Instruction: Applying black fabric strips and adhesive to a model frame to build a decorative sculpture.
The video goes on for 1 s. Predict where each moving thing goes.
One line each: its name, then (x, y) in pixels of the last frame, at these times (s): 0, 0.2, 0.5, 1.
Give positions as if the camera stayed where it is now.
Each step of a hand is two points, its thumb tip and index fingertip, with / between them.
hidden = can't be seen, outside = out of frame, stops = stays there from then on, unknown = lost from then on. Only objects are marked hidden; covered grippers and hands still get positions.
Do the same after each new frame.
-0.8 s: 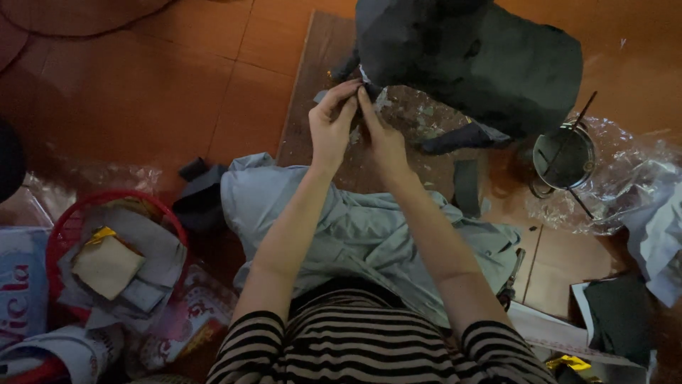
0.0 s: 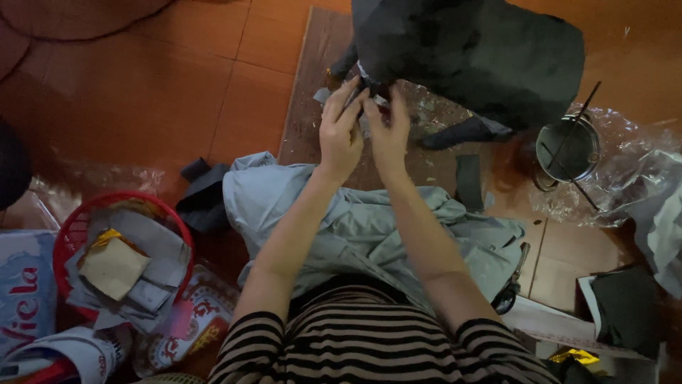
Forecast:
small black fabric strip: (372, 89) (375, 90) (365, 88) (356, 91)
left hand: (352, 114)/(364, 90) (350, 117)/(365, 91) (342, 111)/(351, 81) (332, 102)/(334, 79)
right hand: (372, 100)/(384, 81) (374, 89)/(378, 80) (375, 89)/(375, 93) (377, 94)/(376, 81)

